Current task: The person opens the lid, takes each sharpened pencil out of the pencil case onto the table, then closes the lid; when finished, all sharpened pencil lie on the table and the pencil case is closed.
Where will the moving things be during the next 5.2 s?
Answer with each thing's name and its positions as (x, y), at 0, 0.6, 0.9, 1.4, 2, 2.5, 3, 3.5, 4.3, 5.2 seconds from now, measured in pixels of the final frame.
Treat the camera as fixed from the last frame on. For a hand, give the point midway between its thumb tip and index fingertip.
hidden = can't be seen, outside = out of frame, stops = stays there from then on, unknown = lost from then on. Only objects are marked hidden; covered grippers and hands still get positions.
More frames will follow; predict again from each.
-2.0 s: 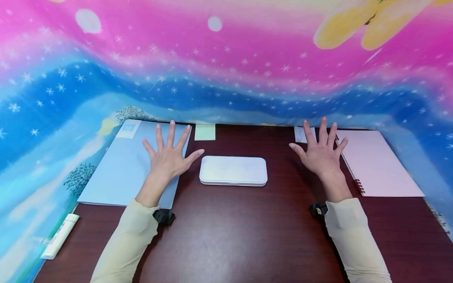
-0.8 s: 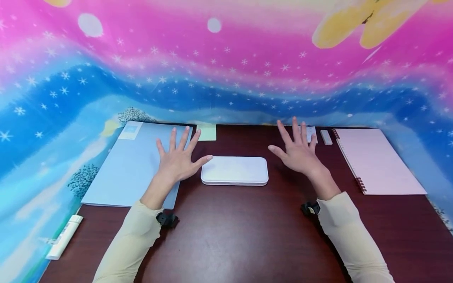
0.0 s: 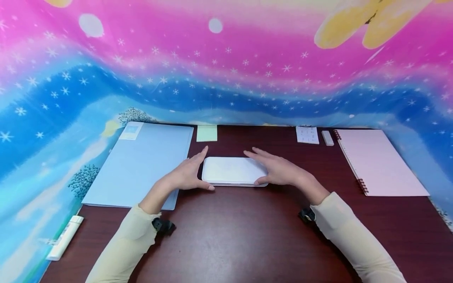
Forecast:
white pencil case: (235, 171) (234, 171) (235, 170) (235, 170) (235, 163) (236, 160) stops
yellow pencil: hidden hidden hidden hidden hidden hidden hidden hidden (231, 168) (269, 154)
right hand: (245, 168) (244, 172) (244, 172) (246, 162) (247, 140) (243, 150) (238, 155) (239, 155) (245, 169) (283, 155)

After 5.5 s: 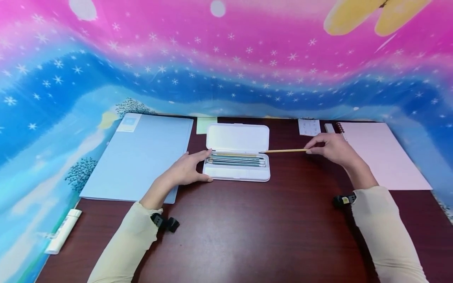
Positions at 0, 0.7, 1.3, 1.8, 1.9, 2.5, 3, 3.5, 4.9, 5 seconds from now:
yellow pencil: (286, 151) (300, 153) stops
teal pencil: hidden hidden hidden hidden hidden hidden (234, 160) (249, 154) (301, 158) (302, 157)
right hand: (302, 150) (312, 155) (311, 155) (303, 145) (295, 142) (252, 158) (249, 159) (266, 153) (317, 158) (317, 157)

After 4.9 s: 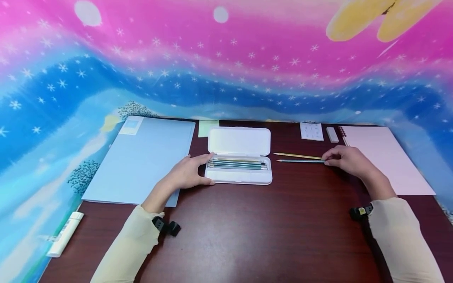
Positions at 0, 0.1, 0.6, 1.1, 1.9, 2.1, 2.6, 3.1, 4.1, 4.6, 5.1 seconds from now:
teal pencil: hidden hidden hidden hidden hidden hidden (234, 164) (239, 160) (295, 153) (302, 157) (301, 156)
right hand: (319, 161) (319, 160) (315, 153) (313, 154) (259, 161) (252, 164) (250, 166) (259, 161) (312, 155) (318, 158) (317, 158)

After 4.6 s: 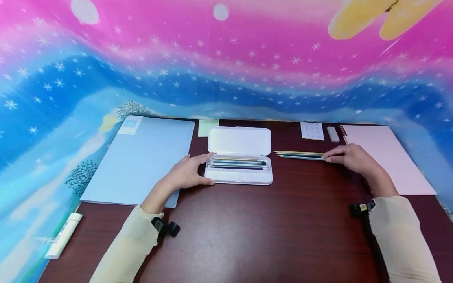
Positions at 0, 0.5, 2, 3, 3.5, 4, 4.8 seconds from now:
dark blue pencil: (238, 167) (238, 167) (238, 167) (235, 167) (235, 167) (242, 158) (296, 151)
right hand: (319, 158) (317, 158) (287, 151) (244, 167) (244, 168) (254, 158) (306, 154)

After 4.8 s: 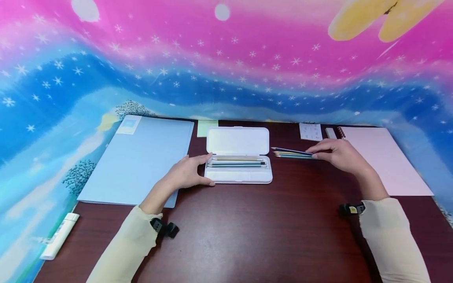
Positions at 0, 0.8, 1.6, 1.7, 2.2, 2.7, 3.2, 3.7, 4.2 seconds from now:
dark blue pencil: (296, 151) (306, 157) (304, 160) (304, 160) (303, 159) (309, 161) stops
right hand: (305, 154) (320, 160) (313, 161) (312, 161) (309, 159) (292, 156) (263, 161) (255, 167) (260, 163)

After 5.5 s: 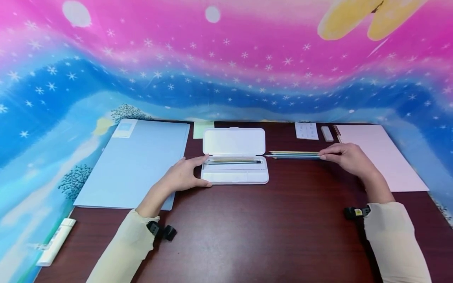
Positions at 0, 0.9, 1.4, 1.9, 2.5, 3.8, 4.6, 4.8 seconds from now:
teal pencil: (293, 156) (299, 159) (300, 162) (299, 160) (302, 161) (302, 161) hidden hidden
red pencil: hidden hidden hidden hidden hidden (238, 169) (250, 156) (263, 152)
right hand: (316, 156) (321, 159) (319, 161) (318, 161) (306, 153) (251, 170) (270, 156) (281, 152)

